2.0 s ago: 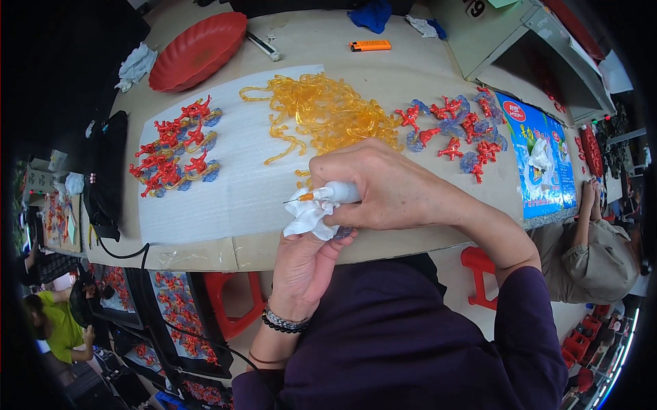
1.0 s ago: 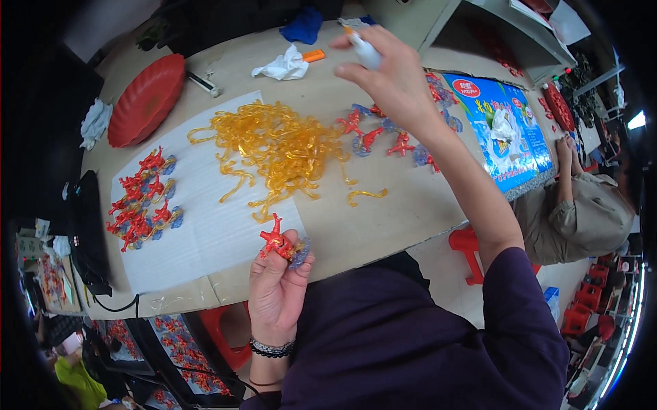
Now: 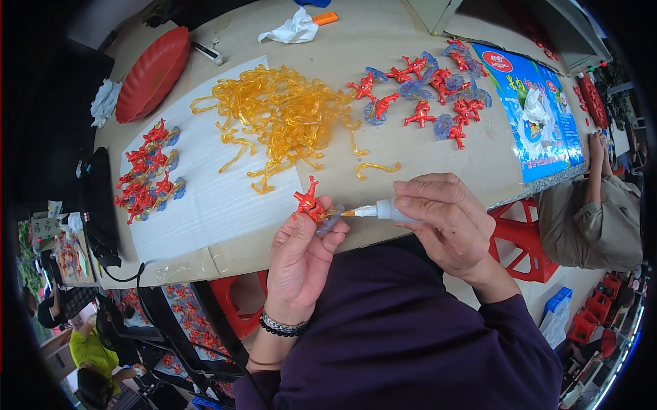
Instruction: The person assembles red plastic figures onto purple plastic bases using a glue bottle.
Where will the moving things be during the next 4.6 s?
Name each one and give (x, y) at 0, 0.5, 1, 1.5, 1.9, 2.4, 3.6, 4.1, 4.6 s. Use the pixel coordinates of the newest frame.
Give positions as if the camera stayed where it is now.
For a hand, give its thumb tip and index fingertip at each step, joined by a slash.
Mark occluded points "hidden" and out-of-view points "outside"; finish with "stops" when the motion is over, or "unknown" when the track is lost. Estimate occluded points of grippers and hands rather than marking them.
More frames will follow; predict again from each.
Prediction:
white glue bottle with orange tip: (390, 210) (373, 210) (368, 210) (401, 201) (438, 168) (414, 182) (399, 182) (395, 188) (394, 192)
red figure on purple base: (313, 208) (315, 208) (315, 209) (305, 212) (289, 214) (281, 211) (321, 211) (328, 212) (332, 216)
curved yellow plastic ribbon piece: (377, 167) (377, 167) (377, 167) (377, 167) (377, 167) (374, 166) (332, 211) (334, 227) (335, 235)
left hand: (299, 215)/(320, 198) (303, 216)/(322, 201) (304, 218)/(322, 203) (294, 220)/(301, 199) (282, 225)/(286, 204) (273, 224)/(280, 201) (313, 220)/(322, 202) (326, 225)/(326, 205) (324, 227)/(331, 208)
right hand: (399, 217)/(404, 198) (388, 215)/(388, 204) (390, 218)/(384, 203) (407, 205)/(413, 186) (407, 175)/(415, 157) (411, 172)/(406, 162) (358, 202)/(361, 193) (356, 211)/(358, 204) (358, 218)/(360, 208)

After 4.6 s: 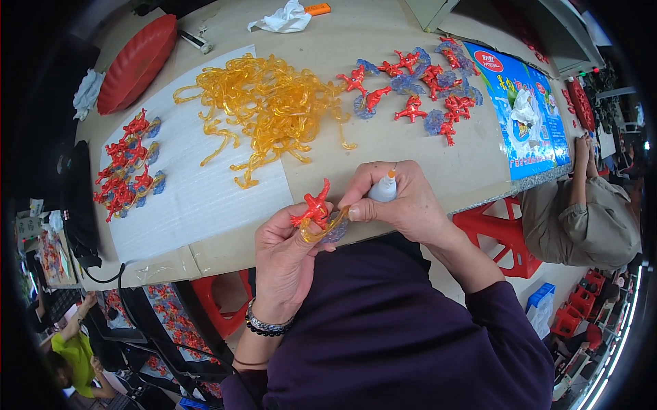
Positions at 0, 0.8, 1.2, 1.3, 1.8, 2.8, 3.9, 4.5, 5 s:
white glue bottle with orange tip: (384, 188) (388, 204) (384, 221) (384, 223) (384, 224) (380, 209) (398, 195) (389, 200) (384, 201)
red figure on purple base: (319, 212) (314, 204) (315, 207) (315, 207) (317, 207) (336, 224) (355, 190) (345, 198) (338, 198)
curved yellow plastic ribbon piece: (322, 233) (317, 220) (318, 227) (317, 227) (326, 235) (336, 254) (335, 207) (329, 212) (324, 211)
left hand: (311, 224)/(318, 204) (311, 216)/(316, 198) (317, 224)/(316, 199) (317, 222)/(318, 201) (309, 218)/(318, 200) (328, 237)/(336, 210) (331, 216)/(323, 197) (326, 220)/(317, 204) (326, 215)/(310, 200)
right hand: (346, 214)/(348, 205) (349, 221)/(340, 192) (342, 216)/(345, 189) (342, 217)/(346, 190) (343, 215)/(348, 193) (368, 203)/(356, 214) (373, 197)/(381, 196) (360, 209)/(372, 205) (357, 211)/(367, 208)

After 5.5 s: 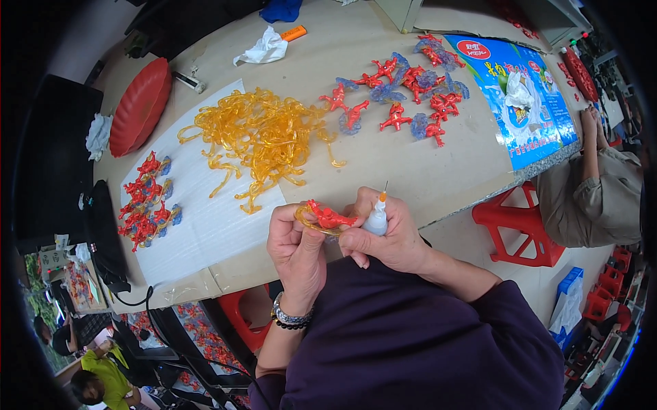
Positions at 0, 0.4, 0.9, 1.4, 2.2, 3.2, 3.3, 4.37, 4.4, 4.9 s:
red figure on purple base: (327, 217) (326, 218) (323, 219) (326, 212) (328, 200) (333, 200) (334, 195) (331, 199) stops
curved yellow plastic ribbon piece: (316, 227) (313, 225) (306, 220) (308, 212) (320, 202) (332, 205) (333, 206) (335, 214) (335, 214) (318, 209)
left hand: (313, 230)/(306, 213) (310, 228)/(318, 216) (312, 227)/(317, 216) (315, 220)/(320, 210) (312, 209)/(329, 203) (318, 207)/(335, 202) (318, 205)/(336, 200) (317, 207)/(336, 203) (317, 206)/(336, 203) (323, 208)/(337, 203)
right hand: (343, 238)/(359, 226) (340, 240)/(358, 230) (337, 239)/(353, 228) (343, 229)/(355, 220) (335, 235)/(326, 209) (339, 236)/(335, 211) (340, 231)/(336, 203) (342, 230)/(343, 209) (342, 231)/(344, 209) (347, 222)/(345, 209)

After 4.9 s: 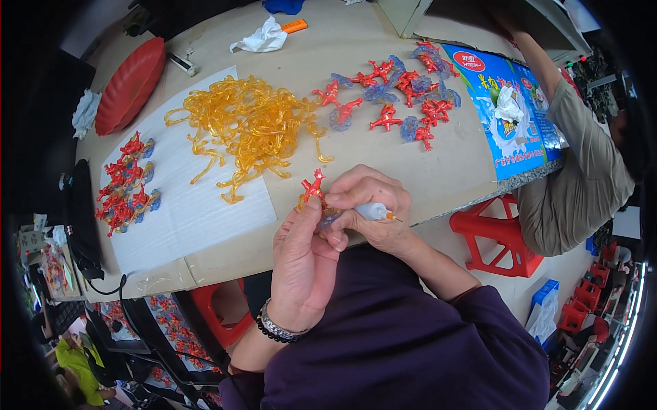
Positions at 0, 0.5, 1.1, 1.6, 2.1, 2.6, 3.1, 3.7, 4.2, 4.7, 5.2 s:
white glue bottle with orange tip: (373, 211) (375, 215) (386, 199) (394, 211) (403, 225) (399, 238) (375, 223) (361, 208) (360, 213) (374, 194) (368, 185)
red figure on purple base: (316, 193) (316, 192) (325, 190) (329, 195) (338, 203) (333, 210) (316, 191) (314, 187) (321, 184) (309, 185) (314, 187)
curved yellow plastic ribbon piece: (304, 201) (302, 203) (306, 208) (309, 208) (324, 217) (321, 220) (302, 193) (316, 204) (305, 199) (294, 194) (300, 195)
left hand: (309, 200)/(323, 197) (312, 202)/(324, 198) (313, 204)/(321, 197) (316, 210)/(322, 197) (326, 222)/(328, 203) (318, 222)/(321, 206) (301, 201)/(316, 186) (299, 197)/(315, 190) (305, 200)/(323, 190) (292, 193)/(300, 190) (302, 195)/(304, 191)
right hand: (332, 217)/(331, 203) (335, 217)/(337, 204) (342, 223)/(351, 200) (344, 229)/(356, 207) (351, 237)/(363, 219) (339, 239)/(357, 230) (326, 230)/(335, 213) (324, 222)/(317, 193) (324, 233)/(319, 198) (334, 210)/(332, 190) (334, 201)/(339, 199)

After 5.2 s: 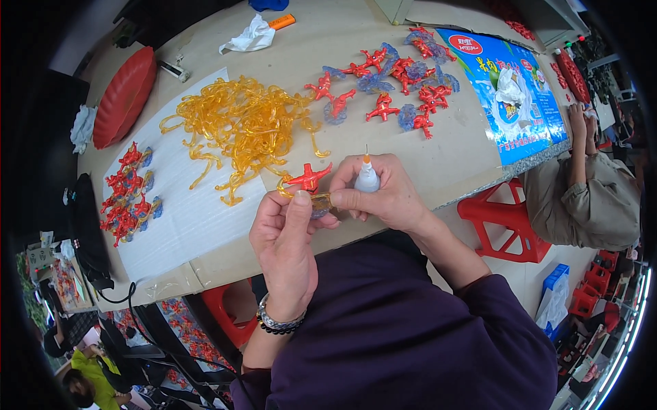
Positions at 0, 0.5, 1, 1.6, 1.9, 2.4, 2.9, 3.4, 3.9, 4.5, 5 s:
white glue bottle with orange tip: (366, 179) (367, 178) (368, 179) (371, 182) (375, 186) (374, 190) (368, 191) (366, 191) (367, 194) (364, 207) (364, 207)
red figure on purple base: (311, 184) (309, 186) (312, 191) (317, 193) (321, 199) (319, 198) (313, 189) (313, 187) (314, 190) stops
curved yellow plastic ribbon piece: (298, 194) (300, 202) (307, 204) (311, 209) (314, 216) (311, 215) (305, 204) (303, 201) (305, 203) (304, 208) (300, 203)
left hand: (299, 195)/(301, 190) (325, 218)/(302, 185) (330, 222)/(304, 192) (334, 222)/(307, 195) (337, 225)/(308, 202) (336, 225)/(309, 203) (310, 210)/(304, 187) (309, 207)/(306, 184) (311, 211)/(308, 186) (307, 209)/(304, 186) (304, 205)/(304, 183)
right hand: (332, 198)/(338, 195) (333, 196)/(335, 189) (335, 203)/(338, 193) (337, 209)/(342, 198) (338, 215)/(347, 203) (337, 217)/(346, 205) (333, 207)/(342, 203) (333, 203)/(340, 201) (335, 206)/(342, 204) (330, 213)/(342, 207) (327, 212)/(338, 203)

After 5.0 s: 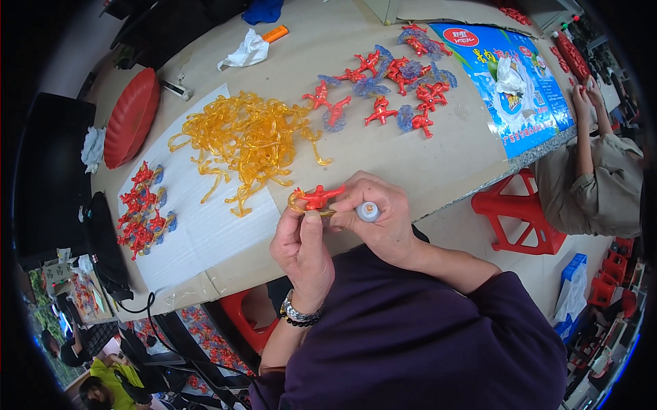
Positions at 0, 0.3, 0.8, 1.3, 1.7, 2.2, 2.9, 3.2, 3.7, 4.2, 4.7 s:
white glue bottle with orange tip: (368, 211) (372, 201) (361, 229) (361, 235) (361, 236) (359, 239) (360, 235) (367, 224) (388, 180) (369, 202) (349, 214)
red figure on purple base: (317, 200) (309, 193) (316, 195) (319, 196) (319, 196) (319, 196) (317, 194) (313, 195) (293, 201) (311, 211) (319, 212)
curved yellow plastic ribbon piece: (306, 211) (309, 206) (305, 195) (309, 197) (309, 197) (309, 197) (308, 196) (309, 203) (280, 212) (314, 224) (324, 222)
left hand: (309, 213)/(309, 191) (293, 203)/(309, 187) (302, 211)/(315, 198) (305, 210)/(318, 200) (306, 209)/(318, 200) (307, 208)/(318, 199) (306, 210)/(316, 201) (300, 207)/(312, 198) (288, 213)/(285, 198) (296, 225)/(295, 205) (305, 230)/(305, 205)
right hand: (332, 218)/(342, 209) (336, 213)/(337, 200) (326, 234)/(313, 209) (326, 233)/(315, 208) (325, 236)/(318, 212) (325, 237)/(316, 213) (326, 229)/(314, 212) (331, 226)/(319, 204) (378, 190)/(381, 158) (379, 208)/(379, 196) (372, 222)/(363, 214)

